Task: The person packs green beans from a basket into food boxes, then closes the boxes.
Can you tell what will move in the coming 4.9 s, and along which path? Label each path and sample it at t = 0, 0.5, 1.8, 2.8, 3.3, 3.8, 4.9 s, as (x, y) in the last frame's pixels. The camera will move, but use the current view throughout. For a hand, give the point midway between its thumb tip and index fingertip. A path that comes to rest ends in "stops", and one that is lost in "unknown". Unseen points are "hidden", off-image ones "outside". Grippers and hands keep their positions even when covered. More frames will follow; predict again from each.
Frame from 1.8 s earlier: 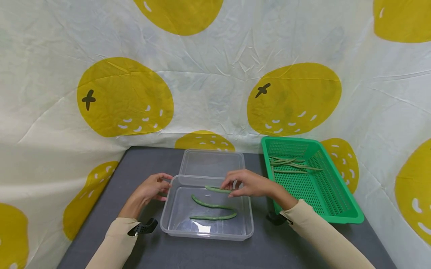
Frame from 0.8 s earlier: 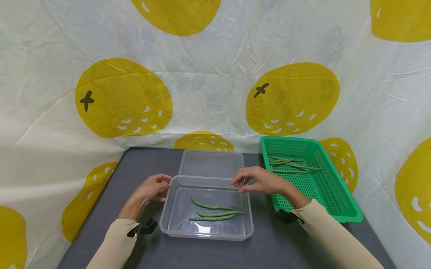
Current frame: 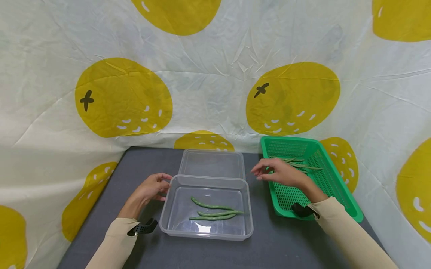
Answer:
green bean: (290, 171) (290, 171) (290, 171) (290, 174) (294, 166) (289, 161) (268, 163)
right hand: (260, 177) (272, 170) (289, 169) (293, 174) (301, 167) (294, 161) (275, 165)

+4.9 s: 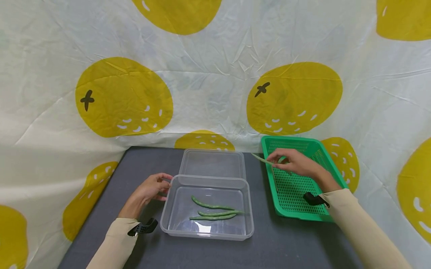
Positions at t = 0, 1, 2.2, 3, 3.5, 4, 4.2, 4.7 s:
green bean: (269, 163) (251, 170) (233, 183) (219, 201) stops
right hand: (276, 165) (258, 172) (237, 185) (232, 188) (240, 186) (250, 182) (255, 177) (271, 165)

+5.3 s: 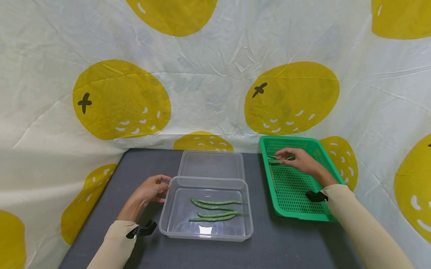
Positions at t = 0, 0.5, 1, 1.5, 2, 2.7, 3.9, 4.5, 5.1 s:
green bean: (273, 178) (273, 178) (273, 178) (275, 179) (279, 176) (291, 172) (297, 169) (282, 164) (262, 168)
right hand: (283, 159) (287, 164) (279, 172) (281, 176) (284, 174) (295, 171) (302, 171) (289, 166) (269, 171)

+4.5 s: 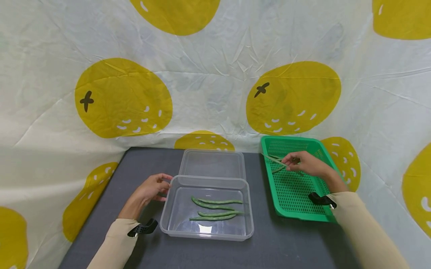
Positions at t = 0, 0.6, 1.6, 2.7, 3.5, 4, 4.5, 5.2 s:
green bean: (284, 164) (264, 168) (236, 180) (220, 211) stops
right hand: (290, 167) (270, 171) (244, 183) (238, 187) (267, 168) (280, 165) (285, 167) (286, 170)

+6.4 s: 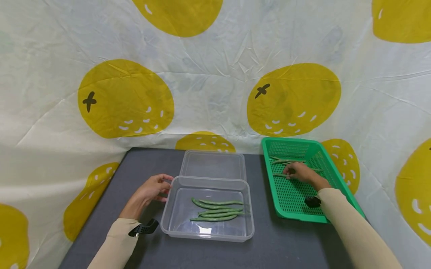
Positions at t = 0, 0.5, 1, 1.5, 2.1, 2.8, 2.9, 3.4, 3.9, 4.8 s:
green bean: (290, 176) (290, 174) (288, 169) (284, 168) (271, 169) (257, 173) (254, 174) (243, 181) (229, 186) (218, 210)
right hand: (290, 177) (292, 173) (291, 170) (287, 169) (275, 171) (261, 176) (259, 177) (247, 183) (235, 189) (232, 186)

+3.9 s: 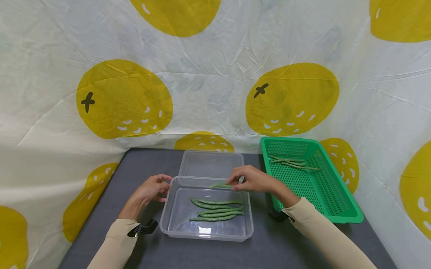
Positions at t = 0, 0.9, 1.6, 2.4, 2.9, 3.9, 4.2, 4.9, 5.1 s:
green bean: (228, 187) (217, 210) stops
right hand: (234, 189) (231, 187) (244, 181) (268, 167) (282, 159) (299, 162) (300, 165) (303, 172) (302, 172)

